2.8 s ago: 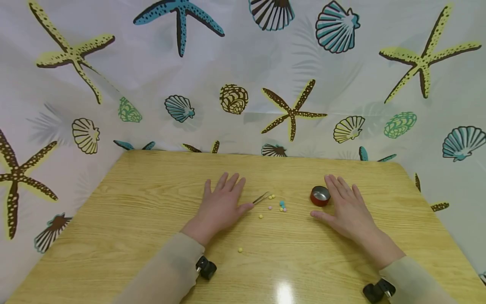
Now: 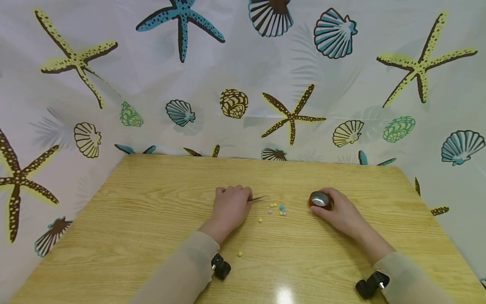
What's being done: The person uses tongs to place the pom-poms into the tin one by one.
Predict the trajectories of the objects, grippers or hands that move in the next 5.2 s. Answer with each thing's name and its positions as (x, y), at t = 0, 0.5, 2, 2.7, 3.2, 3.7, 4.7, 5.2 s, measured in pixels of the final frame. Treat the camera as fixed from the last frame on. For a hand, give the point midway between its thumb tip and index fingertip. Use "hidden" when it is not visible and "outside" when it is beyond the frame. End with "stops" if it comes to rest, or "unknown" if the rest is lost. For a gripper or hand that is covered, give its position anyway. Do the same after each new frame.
metal tweezers: (256, 199) (251, 198) (227, 232) (225, 243) (227, 244) (227, 243) (230, 242) (231, 244)
small round red tin: (319, 201) (313, 207) (305, 214) stops
left hand: (238, 197) (232, 198) (215, 225) (211, 233) (210, 232) (211, 232) (214, 233) (215, 235)
right hand: (296, 194) (290, 201) (281, 208) stops

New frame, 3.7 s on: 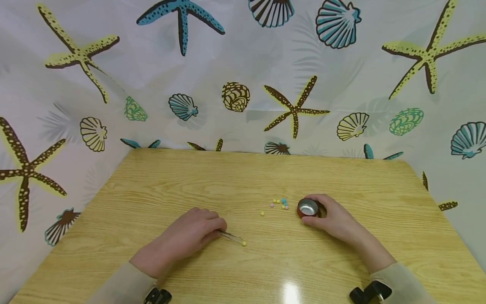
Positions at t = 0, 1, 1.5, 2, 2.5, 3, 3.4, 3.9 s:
metal tweezers: (229, 236) (231, 235) (233, 237) (233, 237) (233, 238) (235, 228) (245, 206) (266, 195)
yellow pom-pom: (245, 243) (247, 245) (247, 245) (248, 245) (248, 244) (249, 232) (261, 208) (282, 195)
left hand: (213, 225) (216, 226) (217, 228) (217, 228) (218, 229) (219, 219) (227, 202) (247, 191)

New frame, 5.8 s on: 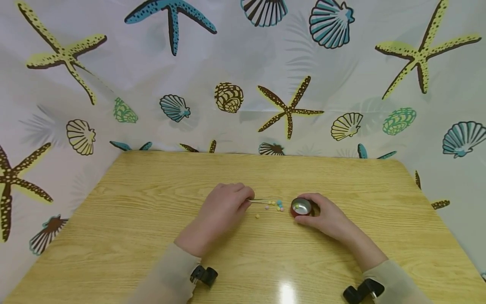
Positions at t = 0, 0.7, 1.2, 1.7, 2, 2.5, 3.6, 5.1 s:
metal tweezers: (257, 201) (245, 205) (242, 208) (242, 210) (242, 211) (242, 205) (251, 194) (281, 199)
yellow pom-pom: (257, 216) (257, 216) (257, 216) (257, 216) (256, 216) (257, 209) (268, 194) (297, 203)
left hand: (239, 196) (229, 201) (226, 203) (226, 205) (226, 206) (226, 202) (235, 191) (263, 195)

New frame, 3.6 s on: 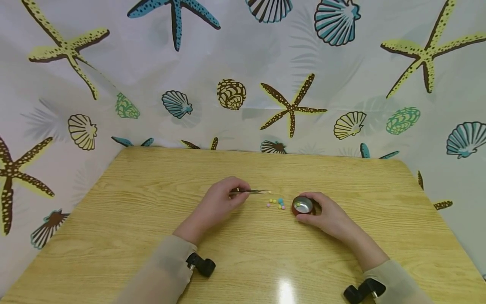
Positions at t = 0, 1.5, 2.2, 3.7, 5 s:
metal tweezers: (253, 192) (283, 198) (256, 190) (251, 200) (256, 191)
yellow pom-pom: (270, 192) (299, 202) hidden hidden hidden
pink pom-pom: (268, 205) (268, 205) (268, 205) (268, 205) (273, 193)
left hand: (237, 189) (265, 194) (242, 188) (236, 196) (241, 188)

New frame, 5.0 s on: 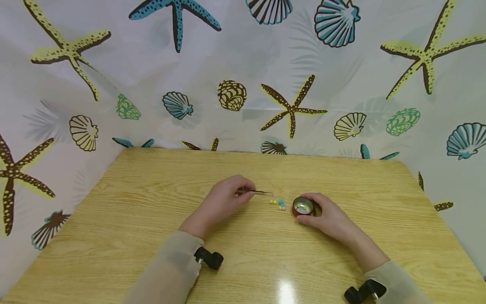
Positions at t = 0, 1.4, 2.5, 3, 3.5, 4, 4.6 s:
metal tweezers: (257, 192) (284, 196) (256, 191) (255, 195) (255, 198) (256, 198) (253, 192)
pink pom-pom: (273, 194) (301, 201) hidden hidden hidden hidden hidden
left hand: (241, 189) (265, 193) (241, 189) stops

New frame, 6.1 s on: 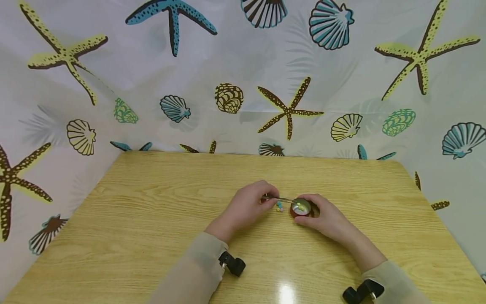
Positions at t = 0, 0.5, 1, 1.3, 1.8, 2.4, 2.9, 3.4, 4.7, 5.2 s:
metal tweezers: (281, 199) (281, 199) (267, 195) (255, 195) (254, 198) (253, 200) (253, 201) (253, 199) (280, 199) (280, 199)
yellow pom-pom: (269, 204) (269, 204) (269, 204) (269, 204) (269, 204) (269, 204) (269, 204) (269, 201) (297, 203) hidden
left hand: (262, 195) (262, 196) (251, 192) (240, 192) (238, 195) (238, 197) (238, 198) (238, 195) (262, 195) (261, 194)

